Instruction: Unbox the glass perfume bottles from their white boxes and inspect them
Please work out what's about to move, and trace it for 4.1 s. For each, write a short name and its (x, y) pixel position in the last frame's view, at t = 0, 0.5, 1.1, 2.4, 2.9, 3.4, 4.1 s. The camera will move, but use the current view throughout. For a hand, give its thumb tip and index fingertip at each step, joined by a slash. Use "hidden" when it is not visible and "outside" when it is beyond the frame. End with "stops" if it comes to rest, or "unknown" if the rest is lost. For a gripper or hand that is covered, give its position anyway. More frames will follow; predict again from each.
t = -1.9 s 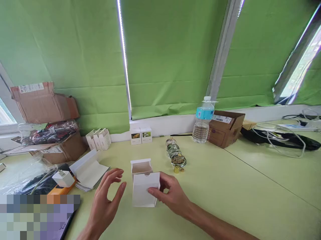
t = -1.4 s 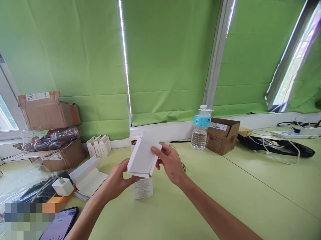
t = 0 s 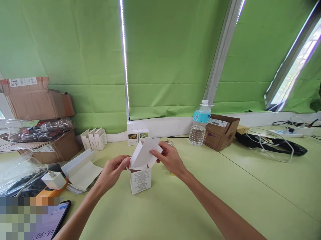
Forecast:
white perfume box with printed text: (140, 179) (144, 180) (145, 178) (144, 175) (138, 163) (135, 161) (137, 160)
round glass perfume bottle: (177, 163) (177, 163) (177, 163) (177, 163) (177, 163) (175, 163) (166, 170)
left hand: (130, 160)/(134, 166) (135, 166)/(136, 168) (132, 160)/(135, 163) (142, 185)/(142, 172) (135, 174)/(134, 168) (134, 172)/(131, 166) (145, 181)/(144, 176)
right hand: (152, 151)/(152, 149) (151, 152)/(150, 150) (152, 151)/(150, 142) (160, 151)/(157, 154) (180, 146)/(176, 147) (179, 166)/(176, 158) (171, 174)/(168, 165)

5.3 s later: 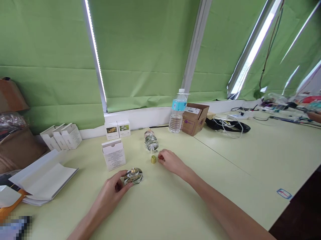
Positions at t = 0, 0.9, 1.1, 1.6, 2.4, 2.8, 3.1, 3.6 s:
round glass perfume bottle: (133, 177) (134, 180) (134, 181) (132, 181) (129, 182) (130, 181) (132, 181) (136, 179)
small gold collar ring: (160, 157) (135, 172) hidden hidden hidden hidden (137, 170) (137, 170)
right hand: (160, 158)/(160, 161) (139, 173)/(132, 169) (138, 174)/(132, 172) (137, 174)/(134, 178) (142, 180)/(134, 180) (139, 177)/(133, 178) (135, 174)/(134, 168) (152, 153)/(151, 158)

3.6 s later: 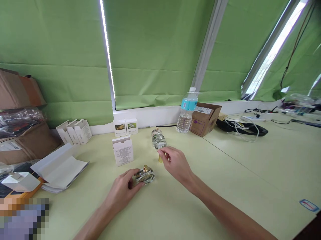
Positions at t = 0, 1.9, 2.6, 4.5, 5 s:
yellow-gold perfume cap: (160, 159) (159, 156) (148, 164) (146, 168) (146, 168)
right hand: (161, 152)/(160, 156) (159, 157)/(157, 155) (153, 165)/(150, 157) (145, 182)/(141, 166) (145, 179)/(144, 171)

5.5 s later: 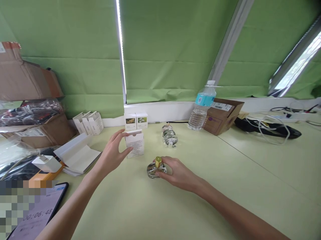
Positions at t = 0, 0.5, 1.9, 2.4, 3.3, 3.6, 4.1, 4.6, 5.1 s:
white perfume box with printed text: (135, 144) (136, 146) (138, 153) (138, 154) (137, 154) (139, 154) stops
round glass perfume bottle: (156, 169) (157, 169) (140, 138) (138, 140) hidden hidden hidden hidden hidden
yellow-gold perfume cap: (158, 161) (158, 162) (141, 131) (137, 136) hidden hidden hidden hidden hidden
left hand: (130, 147)/(129, 136) (130, 146)/(131, 141) (131, 149)/(132, 144) (131, 150)/(134, 141) (133, 151)/(135, 141) (133, 151)/(136, 139) (134, 146)/(137, 145) (134, 143)/(133, 140) (133, 146)/(137, 142)
right hand: (157, 172)/(157, 168) (158, 173)/(158, 170) (141, 141)/(139, 136) (137, 143)/(138, 143) (135, 143)/(137, 150) (137, 143)/(134, 148) (144, 141)/(138, 138) (145, 143)/(141, 139) (146, 143)/(142, 146)

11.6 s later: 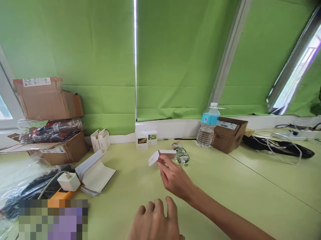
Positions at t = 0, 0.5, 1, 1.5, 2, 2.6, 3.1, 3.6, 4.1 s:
white perfume box with open flap: (160, 157) (161, 161) (164, 159) (157, 164) (158, 164) (158, 164) (158, 164) hidden hidden
white creased cardboard insert sheet: (95, 173) (95, 173) (95, 173) (95, 173) (95, 173) (99, 173) (114, 161) (149, 160) (151, 166)
right hand: (164, 169)/(155, 165) (164, 171)/(159, 169) (166, 170)/(159, 167) (165, 174)/(156, 168) (159, 186)/(164, 193) (159, 190)/(164, 197) (158, 193)/(155, 195) (166, 168)/(157, 163) (168, 169)/(159, 167)

